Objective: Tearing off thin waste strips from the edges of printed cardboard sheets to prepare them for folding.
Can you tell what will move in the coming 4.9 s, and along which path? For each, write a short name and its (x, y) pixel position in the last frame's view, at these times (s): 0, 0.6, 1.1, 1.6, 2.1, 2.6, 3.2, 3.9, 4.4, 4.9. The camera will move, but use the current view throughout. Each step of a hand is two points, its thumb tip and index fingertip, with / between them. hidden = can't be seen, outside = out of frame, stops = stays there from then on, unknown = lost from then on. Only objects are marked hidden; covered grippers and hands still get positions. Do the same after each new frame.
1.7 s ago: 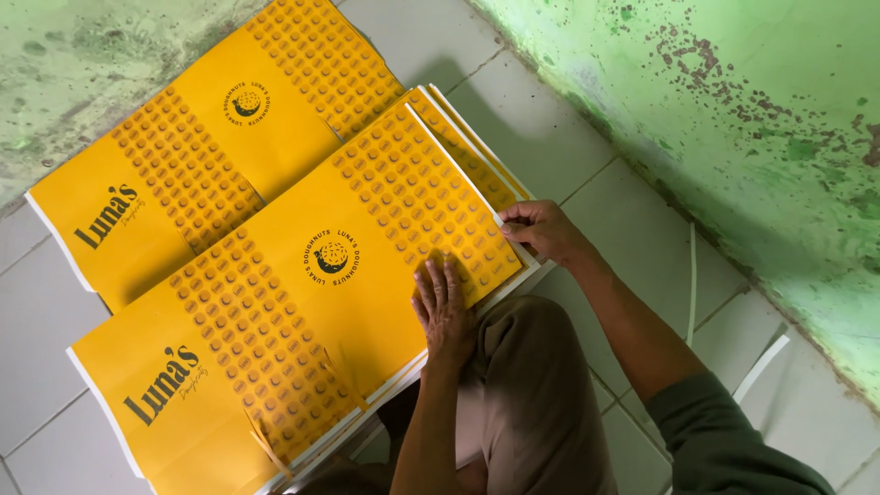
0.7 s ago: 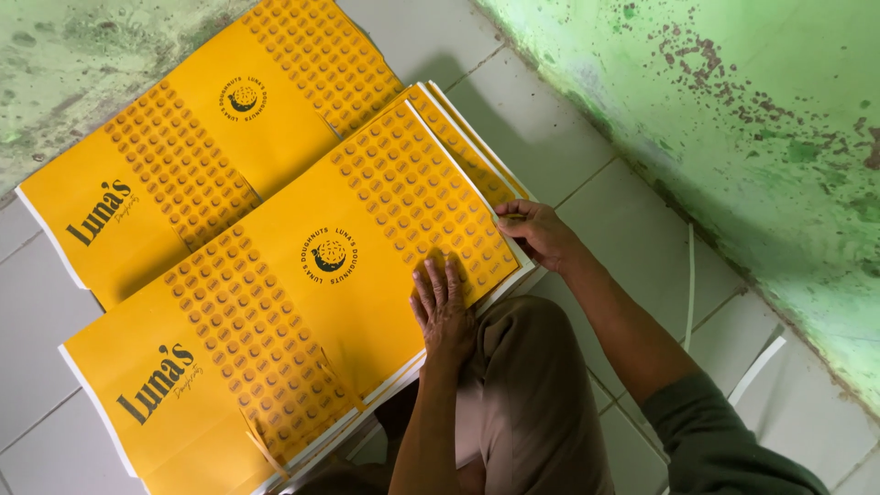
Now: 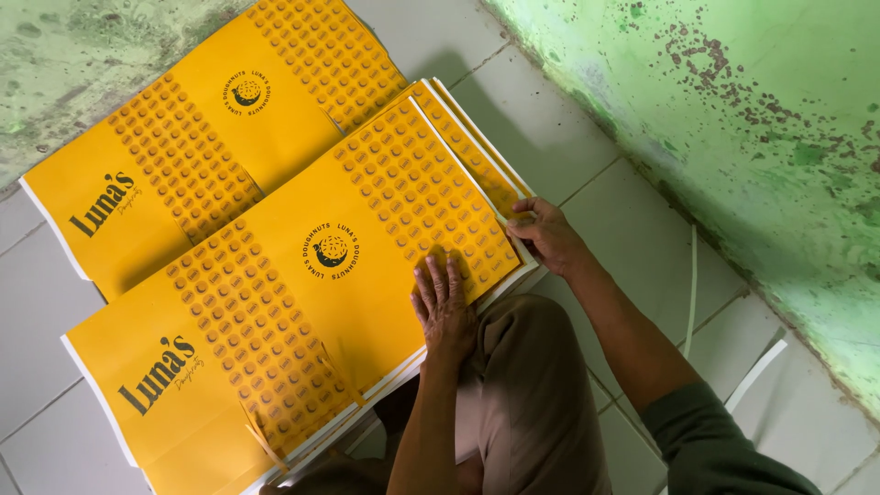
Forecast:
thin white waste strip: (505, 223) (494, 206) (493, 208) (496, 209) (501, 213) (495, 202) (482, 186) (484, 190) (473, 176) (481, 189)
left hand: (467, 303)/(449, 258) (464, 302)/(450, 258) (462, 298)/(451, 259) (469, 294)/(452, 260) (472, 296)/(462, 265) (472, 297)/(460, 266) (463, 304)/(461, 274) (401, 262)/(363, 239) stops
right hand: (505, 222)/(512, 209) (496, 214)/(490, 199) (494, 218)/(489, 202) (497, 217)/(492, 204) (503, 222)/(496, 203) (492, 207)/(494, 200) (478, 187)/(478, 184) (484, 191)/(487, 193) (461, 169)/(464, 167) (455, 164)/(454, 164)

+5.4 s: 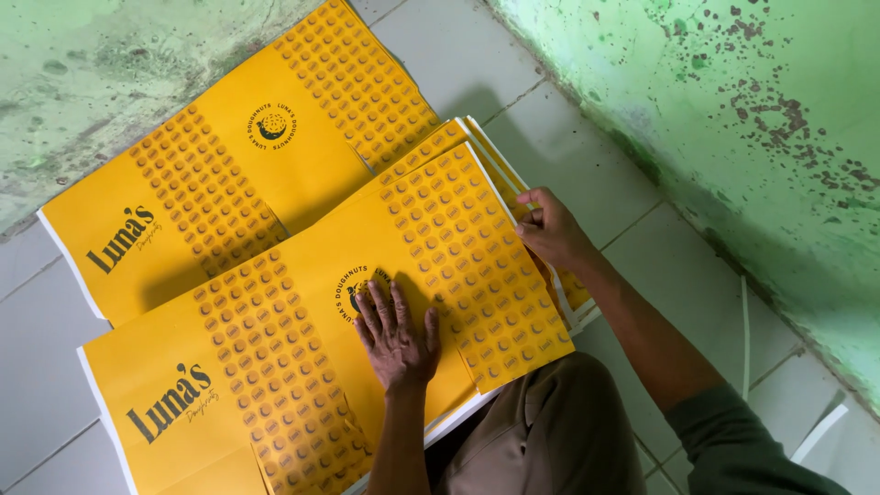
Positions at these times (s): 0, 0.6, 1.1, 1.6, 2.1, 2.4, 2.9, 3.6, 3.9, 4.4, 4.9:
yellow printed cardboard sheet: (327, 337) (323, 333) (322, 325) (324, 324) (321, 319) (315, 321) (316, 322) (329, 331) (330, 343) (336, 354) (339, 355)
thin white waste strip: (529, 241) (530, 244) (524, 228) (523, 219) (502, 219) (503, 211) (513, 205) (562, 273) (563, 285) (555, 364) (345, 465)
left hand: (432, 308)/(394, 280) (443, 284)/(410, 265) (470, 237)/(424, 211) (460, 223)/(428, 200) (444, 174)/(427, 137) (436, 161)/(426, 142) (436, 150)/(426, 143) (447, 436)/(433, 406) (429, 448)/(427, 433) (435, 453)/(434, 450) (321, 466)/(318, 470)
right hand: (520, 230)/(519, 203) (522, 229)/(519, 202) (523, 220)/(529, 202) (485, 184)/(493, 174) (459, 148)/(464, 147) (455, 143)/(458, 141) (478, 126)/(479, 131) (561, 314)/(575, 273) (552, 318)/(573, 282) (457, 446)/(425, 423) outside

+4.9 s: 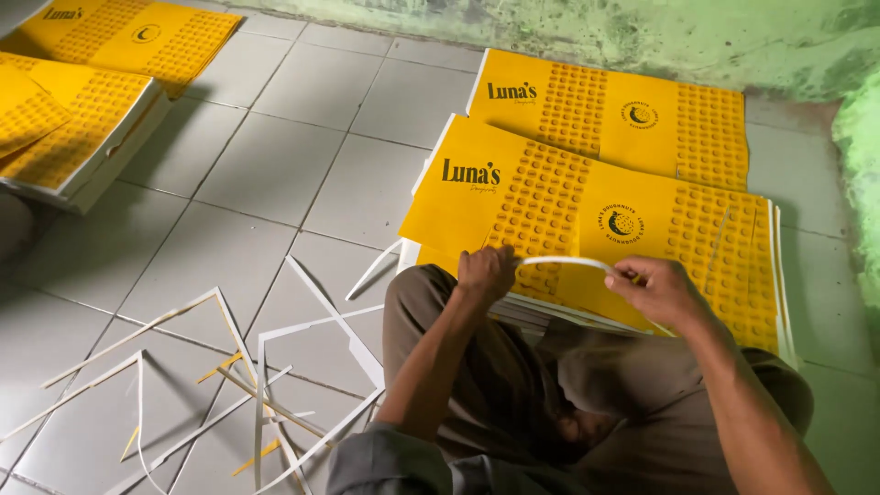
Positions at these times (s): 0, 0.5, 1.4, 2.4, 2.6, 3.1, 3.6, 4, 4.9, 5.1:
yellow printed cardboard sheet: (584, 227) (581, 224) (581, 224) (580, 227) (578, 232) (571, 232) (573, 234) (588, 223) (606, 150) (610, 130)
thin white waste strip: (567, 260) (544, 228) (261, 307) hidden hidden hidden hidden hidden hidden hidden
left hand: (514, 265)/(503, 267) (541, 214)/(530, 189) (278, 322)/(264, 299) (314, 362)/(297, 351) (366, 264)/(356, 260) (409, 229)/(390, 224) (405, 221)/(397, 223) (416, 226)/(414, 227) (449, 146)/(447, 142) (457, 133)/(455, 134)
right hand: (614, 284)/(612, 284) (506, 243)/(507, 235) (316, 305)/(285, 239) (698, 296)/(715, 271) (729, 333)/(760, 321) (733, 337)/(760, 344) (729, 335)/(749, 343) (755, 335)/(757, 338) (782, 241)/(792, 241) (771, 205)/(776, 206)

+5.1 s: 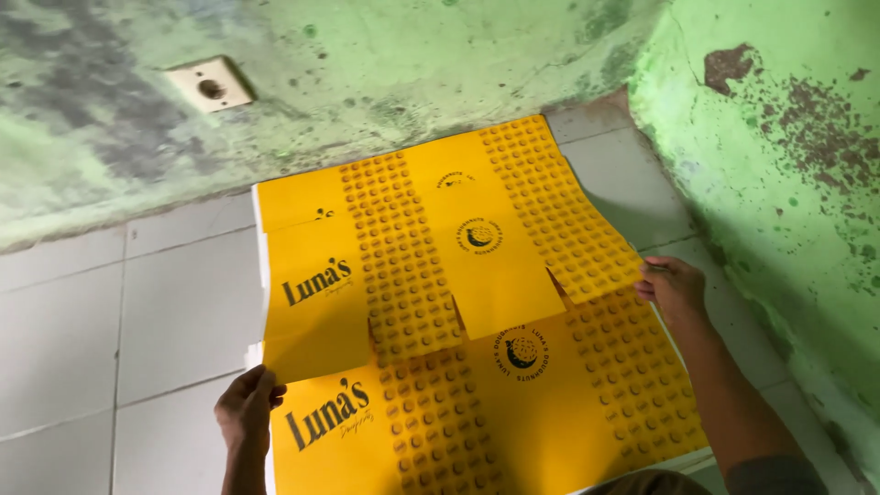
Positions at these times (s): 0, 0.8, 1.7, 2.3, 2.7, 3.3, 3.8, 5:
yellow printed cardboard sheet: (447, 265) (428, 220) stops
yellow printed cardboard sheet: (484, 399) (484, 399) (484, 399) (463, 382) (451, 366) (481, 356) (498, 355) (516, 367)
thin white waste strip: hidden hidden hidden (258, 416) (258, 416) (258, 416) (281, 446) (282, 369)
left hand: (270, 376)/(269, 369) (288, 320)/(279, 314) (278, 321)/(284, 323) (298, 440)/(255, 447) outside outside/(273, 494) (270, 494)/(272, 493) (254, 357)/(259, 357)
right hand: (641, 269)/(644, 262) (598, 230)/(601, 227) (595, 232)/(597, 231) (631, 305)/(645, 287) (658, 419)/(689, 389) (660, 429)/(688, 414) (667, 411)/(708, 400) (260, 343)/(249, 325)

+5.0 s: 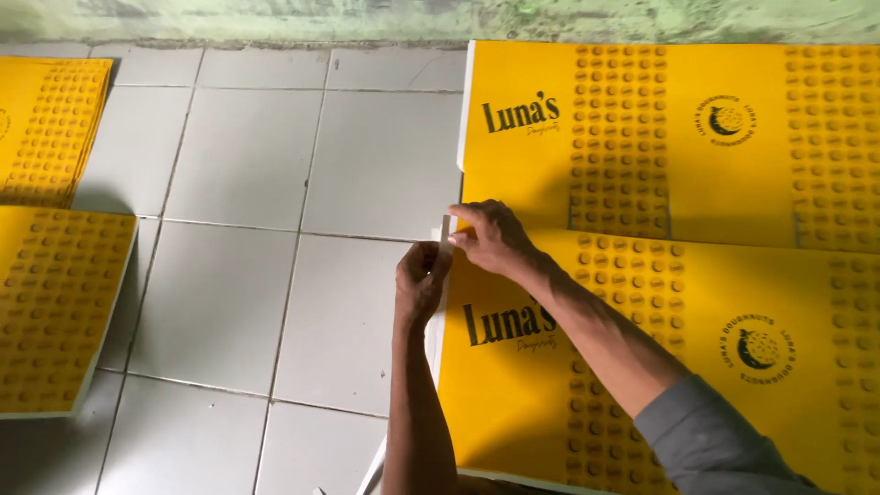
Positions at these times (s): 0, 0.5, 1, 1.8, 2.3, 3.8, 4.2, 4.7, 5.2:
thin white waste strip: (443, 268) (442, 281) (433, 322) (429, 339) (425, 339) (423, 386) (426, 398) (414, 395) (419, 420)
left hand: (448, 252)/(447, 252) (438, 243)/(440, 250) (437, 336)/(428, 335) (426, 335)/(425, 333) (430, 349)/(424, 345) (436, 471)/(423, 451) (440, 483)/(427, 458) (436, 451)/(425, 454) (459, 462)/(465, 468)
right hand: (454, 238)/(446, 215) (457, 232)/(450, 231) (457, 227)/(449, 220) (447, 364)/(444, 332) (450, 365)/(446, 334) (434, 442)/(460, 387) (457, 438)/(468, 385) (464, 443)/(481, 391) (455, 441)/(477, 382)

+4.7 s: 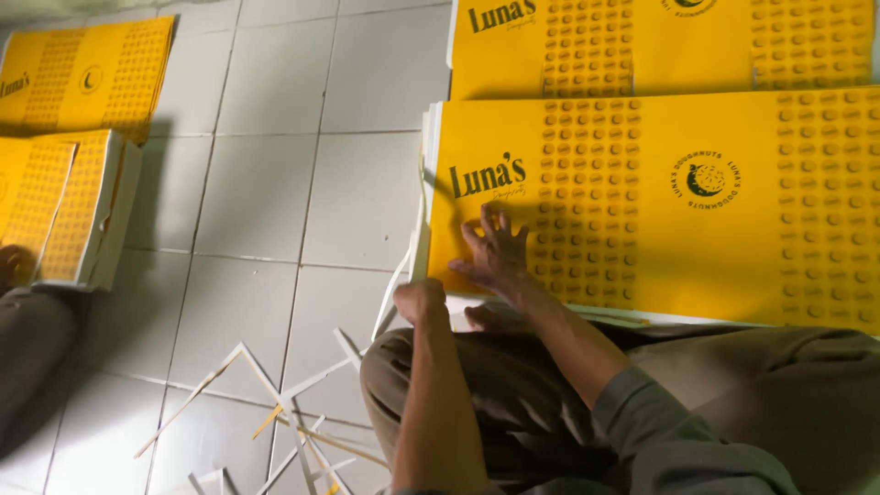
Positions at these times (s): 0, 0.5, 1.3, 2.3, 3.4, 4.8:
thin white waste strip: (419, 261) (422, 270) (414, 269) (454, 271) (487, 295) (541, 298)
left hand: (431, 281)/(423, 286) (447, 280)/(453, 287) (460, 272)/(451, 283) (533, 295)/(532, 298) (554, 289)/(554, 300) (601, 296)/(594, 307)
right hand: (449, 263)/(465, 227) (443, 265)/(462, 221) (524, 259)/(537, 216) (528, 269)/(537, 219) (554, 280)/(556, 228) (615, 284)/(611, 233)

